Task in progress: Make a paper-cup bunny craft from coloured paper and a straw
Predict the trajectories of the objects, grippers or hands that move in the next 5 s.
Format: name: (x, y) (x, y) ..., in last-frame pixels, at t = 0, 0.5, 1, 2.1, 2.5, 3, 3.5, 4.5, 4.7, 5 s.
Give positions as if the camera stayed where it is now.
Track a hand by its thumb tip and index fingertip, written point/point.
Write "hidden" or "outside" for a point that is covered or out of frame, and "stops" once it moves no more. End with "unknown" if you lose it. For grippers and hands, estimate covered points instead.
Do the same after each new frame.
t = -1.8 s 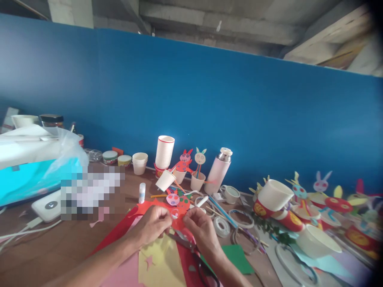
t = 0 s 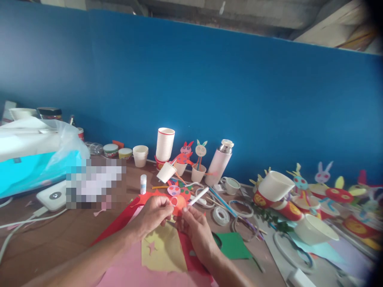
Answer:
black-handled scissors: (183, 230) (183, 230) (183, 230) (183, 230) (183, 230) (197, 234) (200, 230) (183, 209) stops
red paper scrap: (179, 205) (181, 206) (181, 206) (168, 191) (163, 190) (166, 183) (168, 173) (172, 179) (174, 183) (176, 186)
small round pink and red paper cutout: (174, 202) (176, 203) (176, 204) (163, 190) (157, 188) (161, 183) (164, 173) (168, 181) (170, 184) (171, 187)
left hand: (174, 207)/(170, 215) (175, 209)/(173, 218) (177, 212)/(175, 219) (166, 196)/(163, 205) (162, 194)/(159, 203) (165, 189)/(164, 196) (169, 178)/(166, 183) (174, 186)/(171, 189) (176, 190)/(174, 191) (179, 192)/(177, 194)
right hand: (184, 208)/(179, 216) (179, 213)/(179, 217) (178, 214)/(178, 215) (204, 225)/(198, 219) (209, 237)/(197, 221) (209, 231)/(202, 227) (215, 229)/(207, 230) (180, 216)/(178, 213) (177, 219)/(177, 215) (177, 219)/(176, 214)

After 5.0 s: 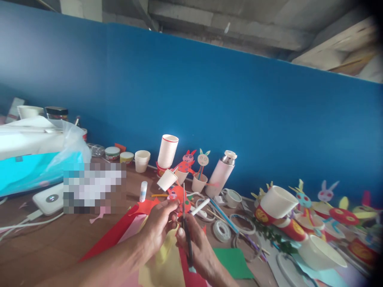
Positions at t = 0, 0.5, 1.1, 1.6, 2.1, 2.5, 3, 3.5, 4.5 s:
left hand: (181, 203)/(178, 204) (182, 203)/(181, 210) (182, 203)/(180, 211) (181, 203)/(179, 210) (180, 203)/(181, 207) (180, 204)/(181, 210) (180, 205)/(180, 210) stops
right hand: (178, 232)/(177, 227) (179, 232)/(177, 224) (180, 232)/(178, 227) (181, 232)/(178, 228) (181, 231)/(179, 227) (182, 230)/(180, 225) (183, 231)/(180, 226) (185, 232)/(182, 229) (188, 235)/(182, 229)

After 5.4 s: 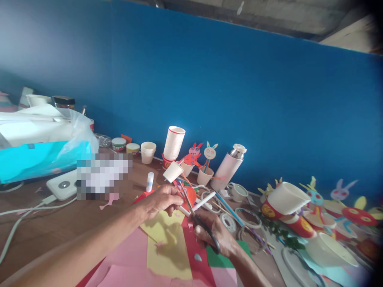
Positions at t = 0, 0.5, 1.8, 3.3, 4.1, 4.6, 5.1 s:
black-handled scissors: (194, 215) (194, 215) (208, 212) hidden (210, 232) (210, 232) (215, 231)
red paper scrap: (189, 197) (189, 198) (191, 220) stops
small round pink and red paper cutout: (180, 189) (180, 188) (181, 191) (190, 216) (192, 208) (184, 193) (183, 190)
left hand: (183, 202)/(184, 206) (184, 204)/(183, 208) (181, 199)/(178, 204) (189, 224)/(187, 229) (194, 211)/(188, 218) (187, 199)/(182, 207) (183, 194)/(179, 199)
right hand: (195, 228)/(188, 224) (196, 230)/(188, 223) (205, 220)/(204, 214) (195, 222)/(195, 228) (195, 209)/(195, 217) (215, 228)/(207, 221) (218, 235)/(211, 229)

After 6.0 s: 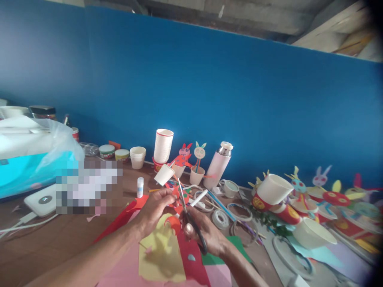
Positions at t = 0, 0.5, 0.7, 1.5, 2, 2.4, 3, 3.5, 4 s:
black-handled scissors: (187, 214) (186, 212) (186, 212) (186, 213) (186, 214) (186, 214) (186, 220) (186, 220) (194, 220)
left hand: (177, 196)/(177, 200) (179, 199)/(181, 202) (180, 200)/(181, 202) (179, 200)/(180, 202) (178, 201)/(181, 202) (178, 202)/(180, 203) (173, 206)/(174, 209) (172, 207)/(172, 211) (174, 210)/(173, 212)
right hand: (186, 228)/(182, 223) (185, 227)/(182, 223) (186, 227)/(183, 224) (186, 229)/(182, 225) (186, 228)/(182, 225) (186, 229)/(183, 226) (185, 234)/(185, 231) (186, 235)/(183, 229) (197, 237)/(193, 227)

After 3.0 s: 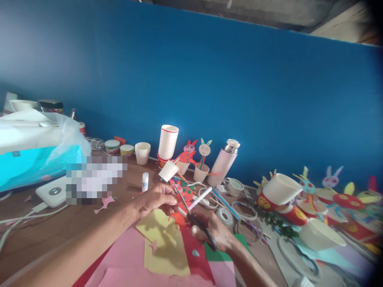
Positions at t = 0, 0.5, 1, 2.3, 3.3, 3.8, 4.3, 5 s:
black-handled scissors: (191, 216) (191, 216) (199, 217) hidden (197, 222) (200, 220) (217, 191) (205, 195)
small round pink and red paper cutout: (176, 192) (176, 192) (177, 190) (186, 219) (184, 203) (178, 190) stops
left hand: (178, 202)/(179, 205) (177, 202)/(177, 207) (179, 205)/(178, 208) (175, 236)/(179, 242) (185, 204)/(181, 210) (181, 198)/(179, 205) (179, 192)/(176, 195) (177, 189)/(175, 192)
right hand: (190, 230)/(189, 227) (191, 231)/(188, 225) (201, 233)/(198, 223) (189, 233)/(187, 237) (207, 222)/(204, 218) (208, 224)/(201, 216) (222, 195)/(210, 195) (207, 200)/(199, 190)

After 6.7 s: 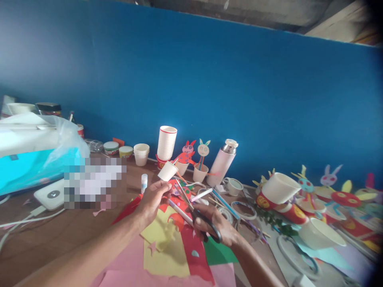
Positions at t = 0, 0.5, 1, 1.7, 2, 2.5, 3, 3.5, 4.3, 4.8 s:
small round pink and red paper cutout: (172, 183) (180, 194) stops
left hand: (172, 186)/(171, 188) (180, 195)/(179, 201) (182, 198)/(182, 199) (182, 198)/(182, 199) (182, 199)/(182, 199) (181, 199)/(181, 200) (181, 199)/(181, 201) (181, 199)/(181, 201) (180, 200)/(181, 202) (180, 203)/(181, 205)
right hand: (195, 219)/(193, 223) (189, 218)/(187, 220) (190, 221)/(183, 213) (190, 223)/(182, 212) (190, 223)/(183, 213) (190, 222)/(185, 219) (191, 224)/(183, 217) (193, 221)/(184, 217) (193, 222)/(190, 225) (193, 228)/(187, 218)

